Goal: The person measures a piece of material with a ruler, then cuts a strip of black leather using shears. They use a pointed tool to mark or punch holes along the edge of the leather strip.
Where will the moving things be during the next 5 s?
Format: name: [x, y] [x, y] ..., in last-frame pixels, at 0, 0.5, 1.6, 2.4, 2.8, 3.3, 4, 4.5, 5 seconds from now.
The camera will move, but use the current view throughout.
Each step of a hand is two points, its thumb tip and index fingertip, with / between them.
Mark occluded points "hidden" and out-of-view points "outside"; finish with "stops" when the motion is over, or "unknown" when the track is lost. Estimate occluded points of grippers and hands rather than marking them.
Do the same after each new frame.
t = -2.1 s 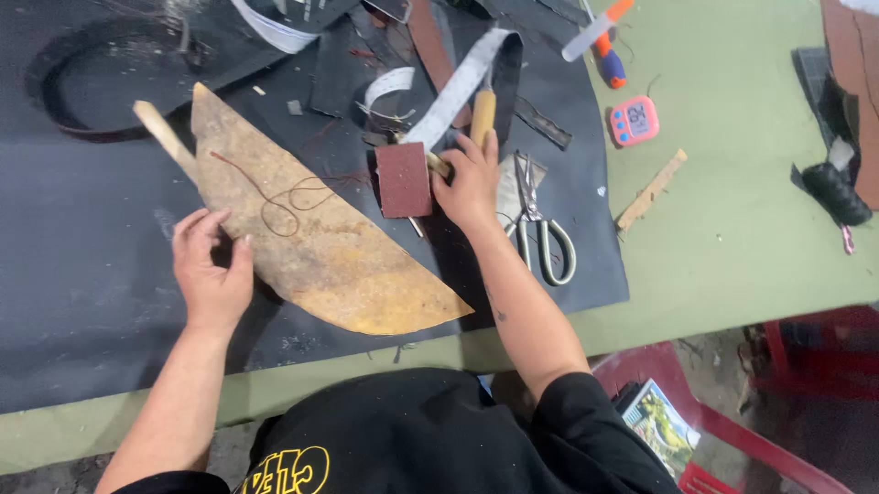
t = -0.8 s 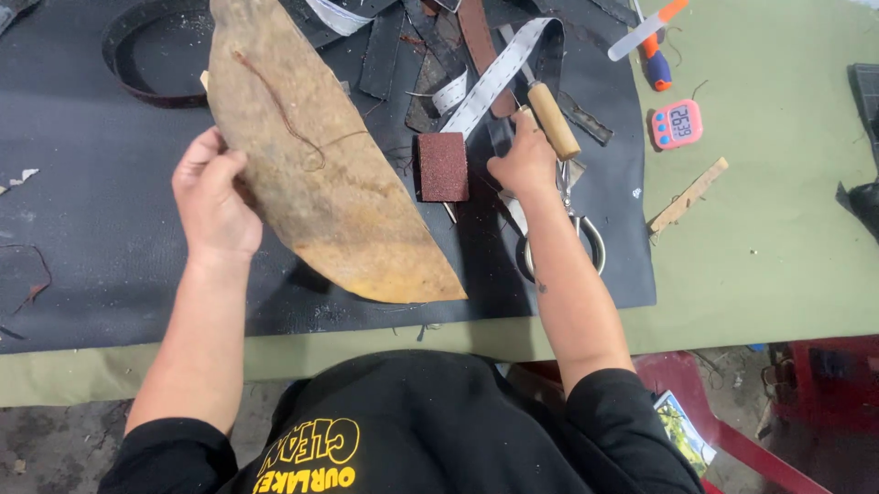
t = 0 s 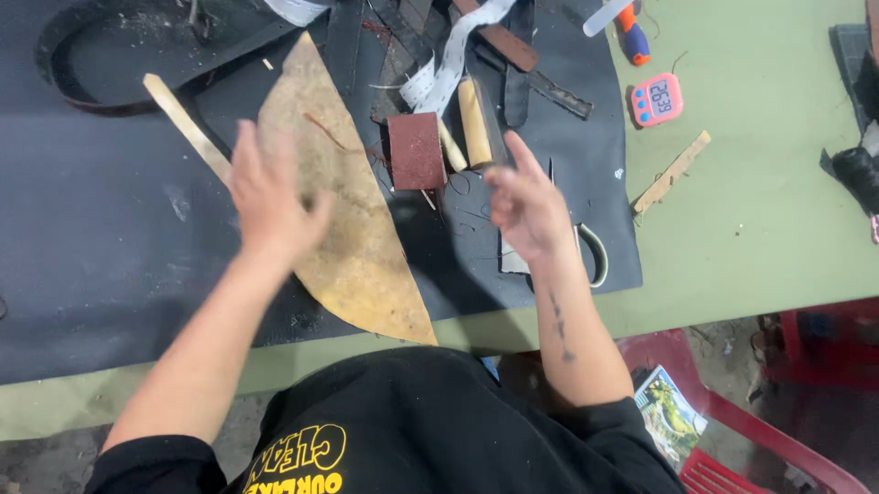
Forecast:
tan half-moon hide piece with blue lettering: [336, 206] [328, 192] [318, 190] [318, 195] [318, 195] [318, 195] [318, 195] [318, 195] [331, 190]
clear plastic ruler: [505, 176] [507, 202] [448, 259] [457, 273] [457, 273] [460, 270] [458, 269] [457, 270] [469, 263]
left hand: [320, 191]/[286, 127] [416, 339]/[416, 281] [314, 265]/[302, 241] [341, 302]/[329, 289] [341, 302]/[330, 289] [341, 303]/[330, 290] [341, 303]/[329, 291] [341, 306]/[330, 291] [316, 265]/[337, 244]
right hand: [500, 176]/[510, 136] [505, 265]/[519, 220] [419, 260]/[435, 251] [430, 271]/[452, 267] [430, 273]/[453, 268] [431, 271]/[455, 264] [431, 271]/[453, 264] [429, 268]/[449, 255] [475, 278]/[475, 248]

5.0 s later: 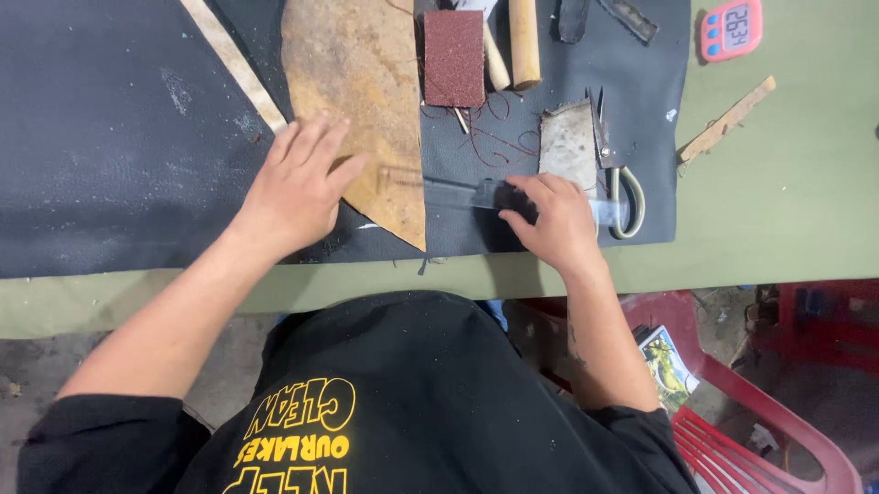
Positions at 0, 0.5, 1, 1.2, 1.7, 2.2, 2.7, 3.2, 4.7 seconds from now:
tan half-moon hide piece with blue lettering: [360, 89] [351, 87] [343, 84] [358, 102] [346, 73] [348, 80] [347, 109] [349, 169] [415, 189]
clear plastic ruler: [501, 196] [695, 86] [537, 157] [478, 182] [435, 141] [431, 142] [454, 149] [430, 156] [465, 172]
right hand: [505, 214]/[510, 180] [627, 166]/[636, 134] [526, 175]/[535, 132] [481, 172]/[490, 129] [436, 159]/[443, 128] [429, 166]/[443, 121] [450, 173]/[458, 131] [436, 186]/[436, 153] [475, 209]/[470, 153]

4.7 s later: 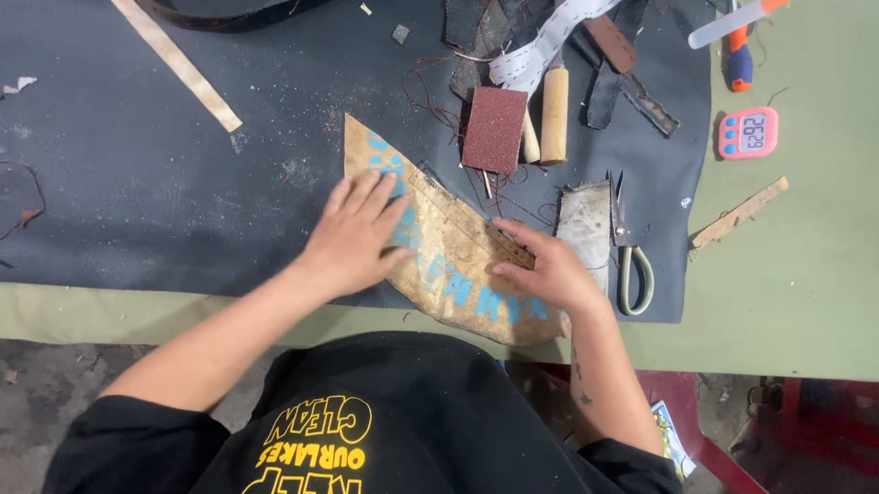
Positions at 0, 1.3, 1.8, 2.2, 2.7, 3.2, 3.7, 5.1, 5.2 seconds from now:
tan half-moon hide piece with blue lettering: [439, 247] [443, 255] [436, 253] [436, 253] [432, 226] [380, 178] [373, 151] stops
clear plastic ruler: [488, 236] [443, 214] [440, 217] [439, 212] [466, 171] [436, 138] [488, 138] [508, 140] [492, 140]
left hand: [406, 250]/[402, 197] [430, 249]/[406, 177] [436, 247]/[404, 172] [432, 241]/[404, 161] [402, 312]/[384, 238] [348, 198]/[328, 150] [404, 196]/[397, 130] [376, 306]/[395, 235] [378, 277]/[393, 208]
right hand: [493, 271]/[495, 219] [427, 224]/[429, 195] [432, 228]/[442, 201] [435, 229]/[446, 197] [468, 225]/[482, 184] [439, 190]/[448, 149] [484, 174]/[497, 151] [457, 190]/[490, 149] [447, 189]/[478, 148]

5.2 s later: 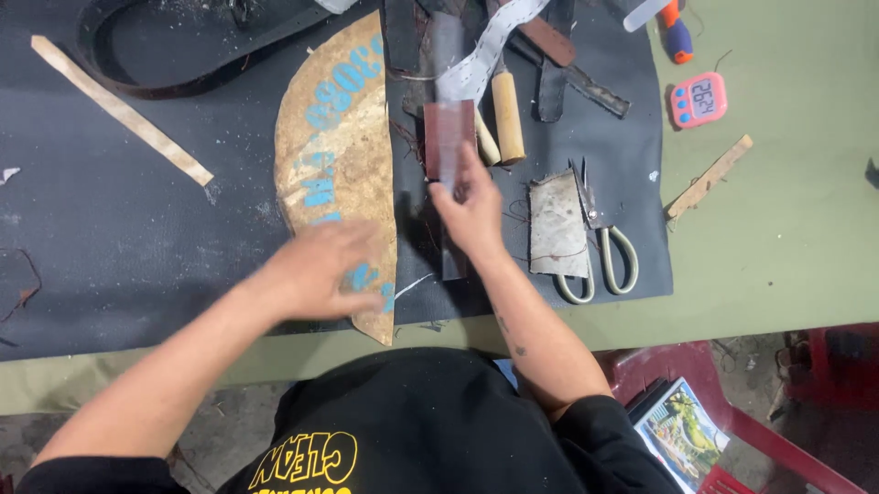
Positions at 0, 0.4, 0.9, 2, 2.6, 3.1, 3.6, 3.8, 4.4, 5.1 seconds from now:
clear plastic ruler: [449, 148] [372, 164] [372, 145] stops
left hand: [363, 295]/[367, 228] [382, 143]/[378, 88] [385, 104]/[379, 57] [378, 141]/[369, 41] [381, 139]/[370, 39] [380, 140]/[369, 39] [381, 139]/[368, 38] [381, 140]/[368, 39] [367, 140]/[368, 58] [365, 144]/[372, 42]
right hand: [416, 201]/[437, 157] [352, 198]/[365, 154] [340, 221]/[357, 153] [357, 209]/[363, 153] [359, 209]/[368, 156] [359, 212]/[367, 158] [357, 213]/[366, 161] [357, 215]/[366, 161] [373, 227]/[367, 160] [371, 236]/[368, 160]

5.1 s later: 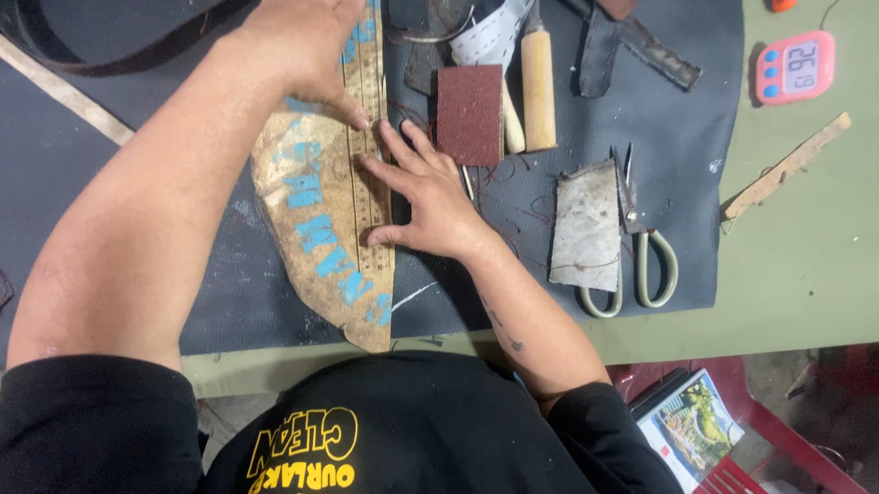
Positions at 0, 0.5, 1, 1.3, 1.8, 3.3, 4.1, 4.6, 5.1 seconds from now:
red-brown sanding block: [470, 115] [470, 115] [470, 115] [470, 115] [466, 134] [456, 138] stops
grey rectangular scrap: [586, 228] [586, 228] [586, 228] [586, 228] [586, 228] [586, 228] [586, 228] [586, 228] [610, 208]
right hand: [367, 246]/[363, 156] [368, 244]/[363, 156] [365, 245]/[363, 160] [379, 267]/[378, 228] [439, 228]/[458, 186] [435, 235]/[437, 224] [417, 253]/[424, 227] [444, 250]/[463, 206] [512, 212]/[555, 159]

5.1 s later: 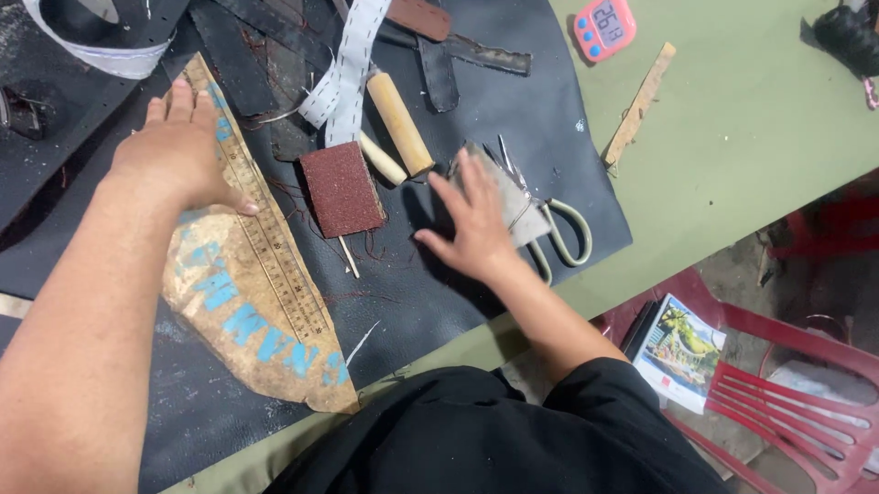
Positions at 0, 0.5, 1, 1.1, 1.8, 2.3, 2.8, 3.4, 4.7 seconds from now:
clear plastic ruler: [258, 220] [259, 219] [275, 223] [275, 223] [259, 256] stops
long pale hide strip: [14, 306] [14, 306] [14, 306] [14, 306] [14, 306] outside outside outside [9, 251]
grey rectangular scrap: [505, 195] [549, 154] stops
left hand: [254, 214]/[199, 88] [255, 217]/[197, 86] [254, 220]/[196, 90] [251, 219]/[194, 91] [123, 276]/[85, 266] [18, 312]/outside outside outside [49, 299]/[5, 290]
right hand: [422, 232]/[435, 174] [485, 184]/[504, 142] [474, 186]/[483, 156] [475, 186]/[484, 156] [474, 182]/[483, 161] [479, 182]/[483, 165] [484, 177]/[488, 166] [480, 186]/[488, 169] [355, 210]/[359, 163]

